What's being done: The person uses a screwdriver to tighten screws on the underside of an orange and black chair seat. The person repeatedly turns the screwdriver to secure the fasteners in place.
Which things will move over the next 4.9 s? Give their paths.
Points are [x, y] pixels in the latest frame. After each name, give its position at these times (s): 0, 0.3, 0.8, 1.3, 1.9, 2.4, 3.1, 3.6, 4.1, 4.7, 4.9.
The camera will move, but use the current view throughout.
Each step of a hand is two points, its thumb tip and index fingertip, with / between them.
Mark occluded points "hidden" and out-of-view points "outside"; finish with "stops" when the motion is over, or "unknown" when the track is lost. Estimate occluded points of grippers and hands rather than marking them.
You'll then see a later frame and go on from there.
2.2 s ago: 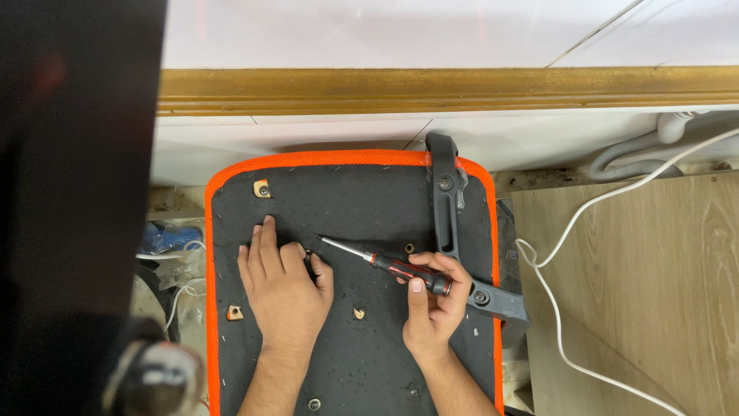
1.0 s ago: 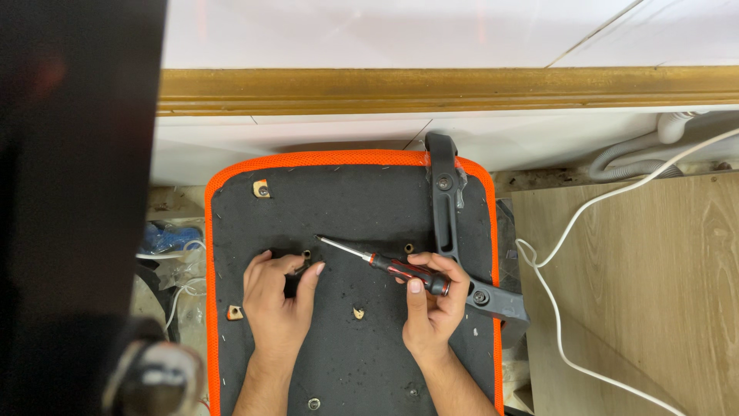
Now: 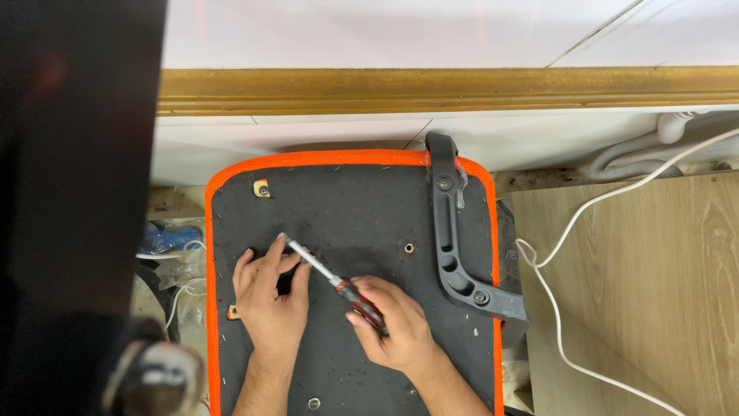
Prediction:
red and black screwdriver: [342, 287] [325, 292] [333, 284] [340, 273] [335, 270] [358, 270] [373, 293] [348, 315] [345, 322] [389, 296] [385, 297]
small dark screw: [305, 259] [305, 257] hidden hidden [318, 273] [316, 274] [305, 268] [304, 264] [304, 263] [318, 255] [318, 256]
left hand: [307, 259]/[285, 237] [306, 257]/[255, 229] [305, 260]/[272, 233] [307, 265]/[306, 260] [313, 274]/[312, 269] [318, 274]/[310, 270] [300, 271]/[299, 266] [299, 269]/[295, 262] [297, 268]/[296, 262] [307, 267]/[308, 263] [310, 265]/[308, 260]
right hand: [354, 311]/[366, 287] [341, 313]/[346, 293] [344, 303]/[350, 282] [355, 296]/[368, 276] [357, 302]/[370, 283] [382, 294]/[398, 278] [401, 336]/[426, 304] [353, 365]/[371, 341] [346, 357]/[355, 345] [415, 341]/[434, 313] [415, 336]/[432, 309]

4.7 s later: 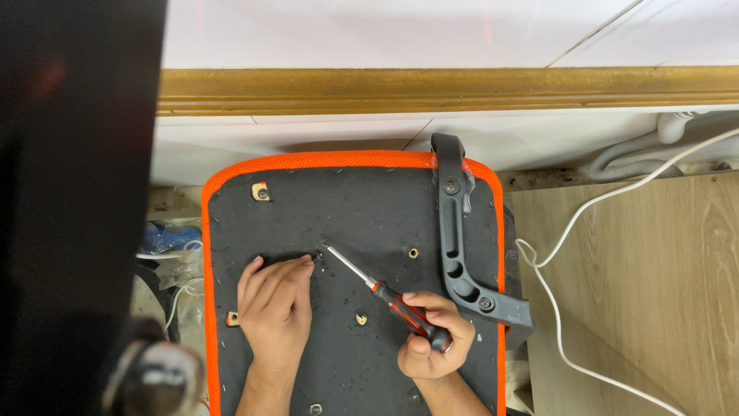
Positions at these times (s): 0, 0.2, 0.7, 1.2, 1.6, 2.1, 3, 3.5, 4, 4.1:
red and black screwdriver: [389, 297] [385, 298] [398, 294] [381, 289] [400, 284] [404, 284] [396, 284] [499, 279] [508, 236] [503, 233]
left hand: [306, 268]/[307, 264] [309, 266]/[308, 261] [307, 269]/[306, 259] [311, 270]/[309, 259] [307, 271]/[307, 260] [308, 271]/[309, 260] [306, 272]/[308, 259] [321, 269]/[311, 257] stops
right hand: [415, 342]/[434, 315] [415, 337]/[432, 310] [446, 318]/[451, 294] [410, 316]/[435, 289] [439, 297]/[450, 280] [446, 305]/[458, 289] [430, 303]/[456, 274] [511, 308]/[569, 300] [514, 257]/[563, 251] [502, 252]/[553, 245]

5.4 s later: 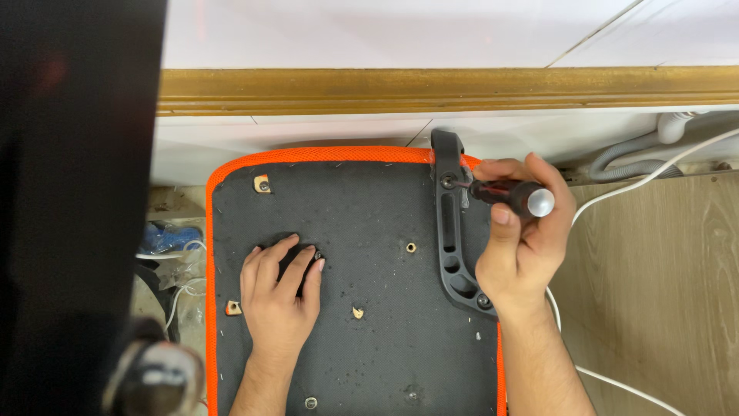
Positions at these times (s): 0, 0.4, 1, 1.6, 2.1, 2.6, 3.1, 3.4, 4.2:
red and black screwdriver: [494, 192] [482, 179] [481, 169] [497, 169] [505, 173] [499, 186] [468, 178] [456, 189] [468, 167]
orange and black chair seat: [352, 290] [352, 285] [356, 286] [371, 288] [372, 284] [339, 279] [321, 281] [326, 285] [352, 288]
small dark screw: [318, 254] [320, 249] [324, 249] [342, 251] [343, 250] [309, 243] [288, 245] [291, 250] [311, 252]
left hand: [319, 262]/[310, 250] [320, 256]/[311, 245] [324, 256]/[316, 245] [344, 255]/[335, 247] [344, 257]/[336, 246] [308, 250]/[300, 241] [287, 252]/[279, 243] [291, 257]/[282, 246] [313, 259]/[303, 250]
right hand: [499, 205]/[536, 169] [487, 196]/[501, 161] [527, 159]/[489, 154] [546, 168]/[492, 166] [560, 171]/[514, 163] [581, 198]/[511, 181] [539, 191]/[469, 164] [485, 211]/[458, 165] [528, 167]/[462, 160]

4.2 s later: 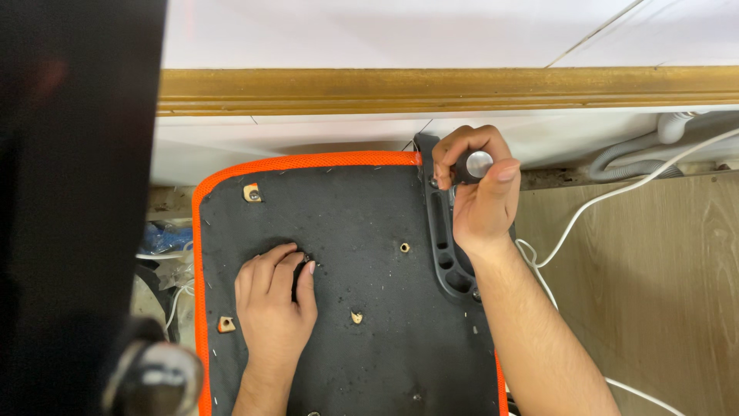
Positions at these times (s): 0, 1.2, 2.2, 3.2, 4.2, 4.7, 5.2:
red and black screwdriver: [461, 172] [491, 168] [455, 172] [449, 241] [420, 279] [420, 274] [442, 289]
left hand: [310, 265]/[299, 256] [302, 262]/[294, 252] [297, 263]/[292, 252] [292, 263]/[294, 250] [294, 264]/[297, 252] [289, 265]/[284, 248] [289, 268]/[283, 253]
right hand: [520, 172]/[455, 165] [567, 167]/[507, 157] [497, 150]/[447, 157] [474, 253]/[433, 240] [414, 279]/[401, 281] [435, 274]/[409, 277] [464, 304]/[426, 290]

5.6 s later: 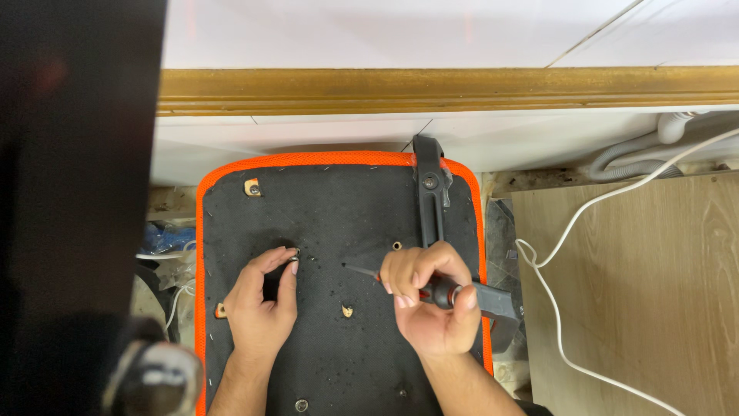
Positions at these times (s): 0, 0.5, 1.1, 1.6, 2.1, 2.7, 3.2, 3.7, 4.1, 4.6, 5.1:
red and black screwdriver: [416, 285] [379, 257] [378, 254] [374, 258] [375, 259] [382, 262] [379, 264] [373, 272] [366, 274] [372, 269] [373, 261]
small dark screw: [294, 259] [313, 266] [297, 259] [301, 257] [302, 257] [303, 258] [306, 252] stops
left hand: [292, 263]/[281, 251] [307, 269]/[307, 259] [295, 263]/[288, 252] [299, 261]/[296, 251] [302, 261]/[296, 251] [298, 263]/[299, 252] stops
right hand: [479, 292]/[422, 288] [445, 254]/[414, 247] [438, 241]/[406, 232] [432, 246]/[401, 236] [431, 252]/[400, 239] [440, 273]/[416, 246] [434, 285]/[412, 252] [400, 300]/[405, 260] [364, 288]/[391, 261] [364, 276]/[382, 254] [366, 270]/[384, 241]

